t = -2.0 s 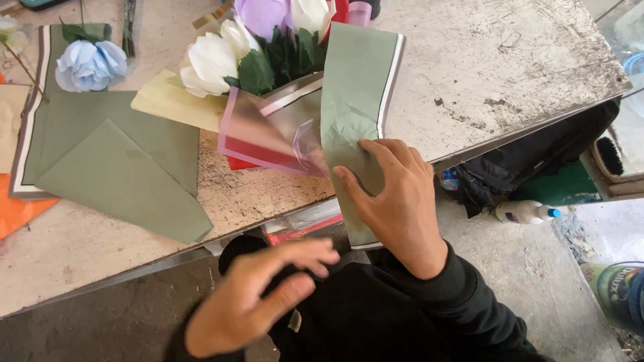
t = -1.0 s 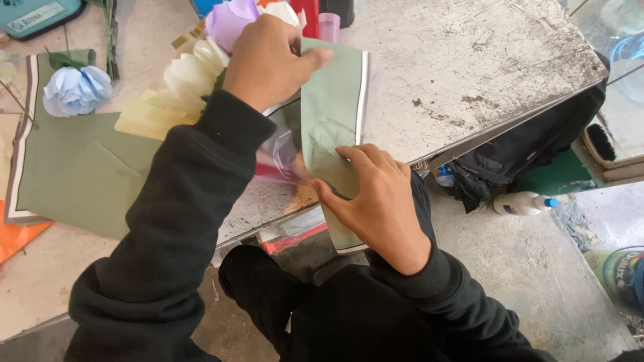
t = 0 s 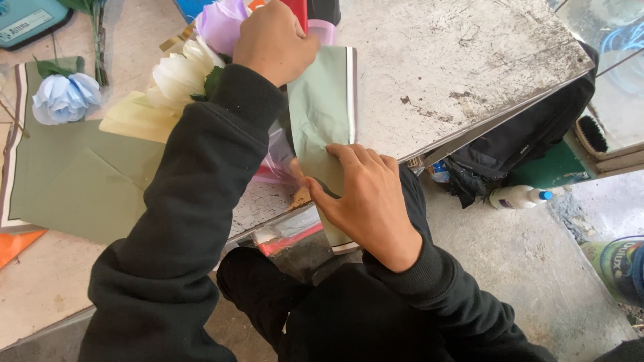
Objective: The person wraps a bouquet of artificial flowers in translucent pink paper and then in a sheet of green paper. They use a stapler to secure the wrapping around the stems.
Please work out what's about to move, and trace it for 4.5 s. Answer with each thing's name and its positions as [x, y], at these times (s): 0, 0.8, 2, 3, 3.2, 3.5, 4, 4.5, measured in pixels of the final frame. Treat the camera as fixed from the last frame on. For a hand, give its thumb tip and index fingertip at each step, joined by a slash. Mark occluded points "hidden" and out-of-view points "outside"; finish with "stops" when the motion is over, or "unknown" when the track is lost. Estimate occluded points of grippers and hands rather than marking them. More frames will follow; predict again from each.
green wrapping sheet with striped border: [324, 141] [326, 138] [315, 145] [322, 123] [320, 124] [327, 124] [326, 120] [330, 116]
left hand: [306, 42]/[283, 51] [326, 46]/[292, 54] [290, 54]/[285, 34] [321, 173]/[279, 142] [314, 171]/[284, 143] [328, 184]/[298, 140] [299, 161]/[331, 151] [303, 159]/[331, 153]
right hand: [308, 183]/[329, 151] [315, 184]/[333, 153] [307, 186]/[319, 160] [332, 168]/[340, 139] [339, 161]/[340, 140] [332, 167]/[342, 137] [335, 179]/[354, 114] [338, 182]/[354, 104]

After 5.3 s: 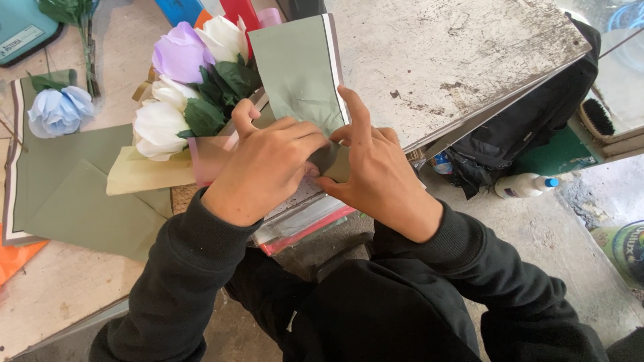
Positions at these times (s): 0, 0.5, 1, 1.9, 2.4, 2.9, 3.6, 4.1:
bouquet of white and purple flowers: [218, 117] [219, 115] [209, 119] stops
left hand: [291, 157]/[317, 155] [290, 147]/[306, 162] [333, 34]/[289, 41] [300, 24]/[259, 9] [302, 32]/[277, 51] [306, 41]/[265, 23] [258, 27]/[260, 48] [277, 38]/[260, 47]

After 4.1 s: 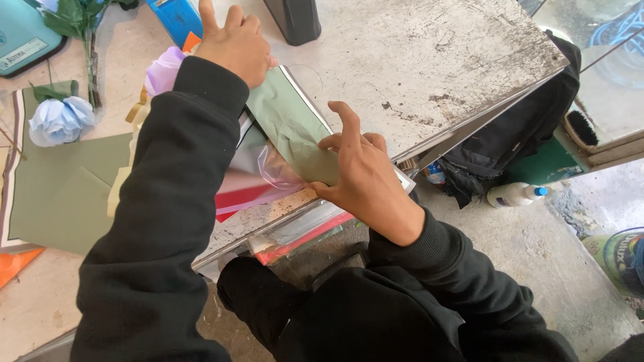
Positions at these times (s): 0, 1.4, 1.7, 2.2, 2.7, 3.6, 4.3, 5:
bouquet of white and purple flowers: [201, 133] [210, 123] [210, 125] [209, 124] [208, 124] [205, 124] [205, 127] [202, 135]
left hand: [270, 52]/[254, 61] [313, 116]/[299, 89] [309, 118]/[291, 75] [289, 102]/[279, 80] [281, 95]/[269, 78] [321, 114]/[301, 97] [304, 93]/[290, 81] [273, 46]/[250, 59]

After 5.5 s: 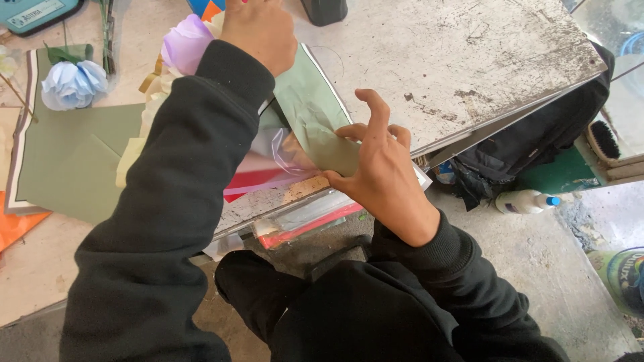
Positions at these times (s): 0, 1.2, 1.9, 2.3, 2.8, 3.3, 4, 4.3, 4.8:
left hand: [281, 31]/[272, 41] [290, 18]/[287, 23] [307, 26]/[271, 31] [324, 51]/[311, 38] [322, 107]/[322, 77] [319, 153]/[319, 137] [312, 154]/[313, 149] [315, 161]/[317, 144] [319, 161]/[315, 143]

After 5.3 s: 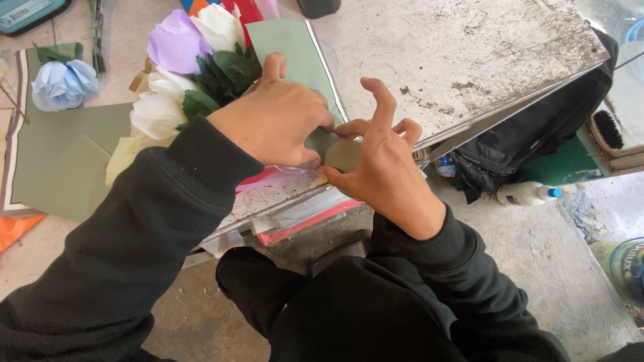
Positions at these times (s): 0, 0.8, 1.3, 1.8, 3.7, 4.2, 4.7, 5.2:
green wrapping sheet with striped border: [321, 121] [322, 117] [321, 117] [320, 118] [322, 127] [328, 126] [327, 130] [328, 132]
left hand: [316, 158]/[305, 144] [308, 165]/[316, 138] [304, 159]/[316, 136] [316, 153]/[310, 144] [313, 159]/[311, 129] [312, 155]/[316, 129] [310, 153]/[306, 132] [308, 148]/[301, 138]

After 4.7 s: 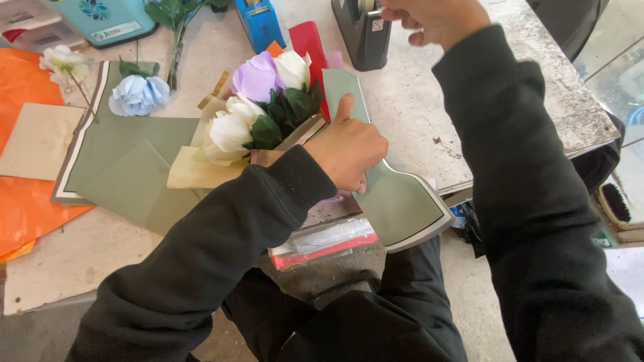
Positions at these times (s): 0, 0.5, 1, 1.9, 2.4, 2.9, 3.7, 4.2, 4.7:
piece of clear tape: [376, 10] [376, 25] [378, 31] [412, 149] [369, 214] [357, 206] [331, 228] [340, 209] [346, 197]
left hand: [354, 184]/[355, 165] [352, 180]/[351, 169] [353, 178]/[353, 170] [353, 178]/[352, 172] [351, 168]/[353, 169] [351, 164]/[356, 169] [354, 169]/[356, 167] stops
right hand: [385, 8]/[389, 9] [378, 28]/[381, 42] [378, 32]/[378, 52] [415, 147]/[413, 150] [373, 218]/[386, 217] [363, 212]/[378, 214] [335, 231]/[329, 231] [343, 214]/[333, 217] [347, 200]/[339, 198]

